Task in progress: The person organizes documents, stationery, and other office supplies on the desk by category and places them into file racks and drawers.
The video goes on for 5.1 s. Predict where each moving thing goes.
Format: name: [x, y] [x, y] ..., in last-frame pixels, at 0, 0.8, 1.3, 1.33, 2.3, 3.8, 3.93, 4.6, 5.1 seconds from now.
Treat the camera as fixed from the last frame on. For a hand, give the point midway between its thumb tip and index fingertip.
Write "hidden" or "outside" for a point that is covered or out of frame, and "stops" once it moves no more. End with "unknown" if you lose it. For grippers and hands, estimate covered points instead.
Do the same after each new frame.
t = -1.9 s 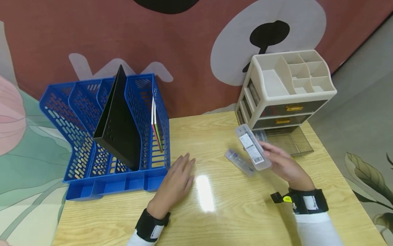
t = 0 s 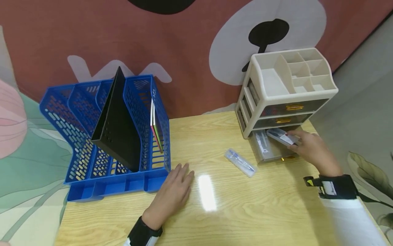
wide clear plastic case with white label: [284, 138] [276, 142] stops
slim clear plastic case: [241, 163] [241, 163] [241, 163] [241, 163] [241, 163] [233, 164] [232, 163] [237, 156] [259, 145]
left hand: [193, 180] [192, 176] [194, 176] [194, 176] [196, 173] [206, 172] [207, 172] [210, 171] [212, 172]
right hand: [289, 140] [276, 138] [275, 138] [275, 138] [256, 148] [235, 166] [236, 166] [242, 162] [265, 152]

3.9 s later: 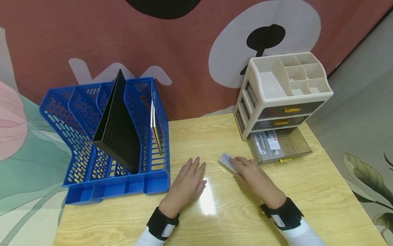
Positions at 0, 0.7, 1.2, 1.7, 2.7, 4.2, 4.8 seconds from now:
slim clear plastic case: [232, 164] [236, 158] [258, 147] [276, 144] [286, 139] [284, 141] [285, 142]
left hand: [206, 173] [210, 172] [212, 173] [207, 174] [201, 180] [196, 182] [201, 180]
right hand: [235, 167] [242, 163] [263, 153] [280, 149] [289, 139] [286, 139] [299, 149]

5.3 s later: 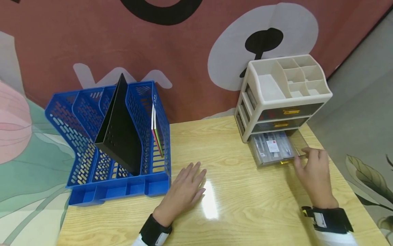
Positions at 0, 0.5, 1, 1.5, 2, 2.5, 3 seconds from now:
translucent gray drawer with gold handle: [281, 149] [281, 149] [281, 149] [280, 146] [277, 142] [274, 138] [272, 136]
left hand: [206, 181] [209, 181] [207, 182] [202, 180] [199, 182] [196, 183] [196, 185]
right hand: [304, 155] [297, 162] [291, 161] [288, 156] [284, 147] [281, 140] [279, 136]

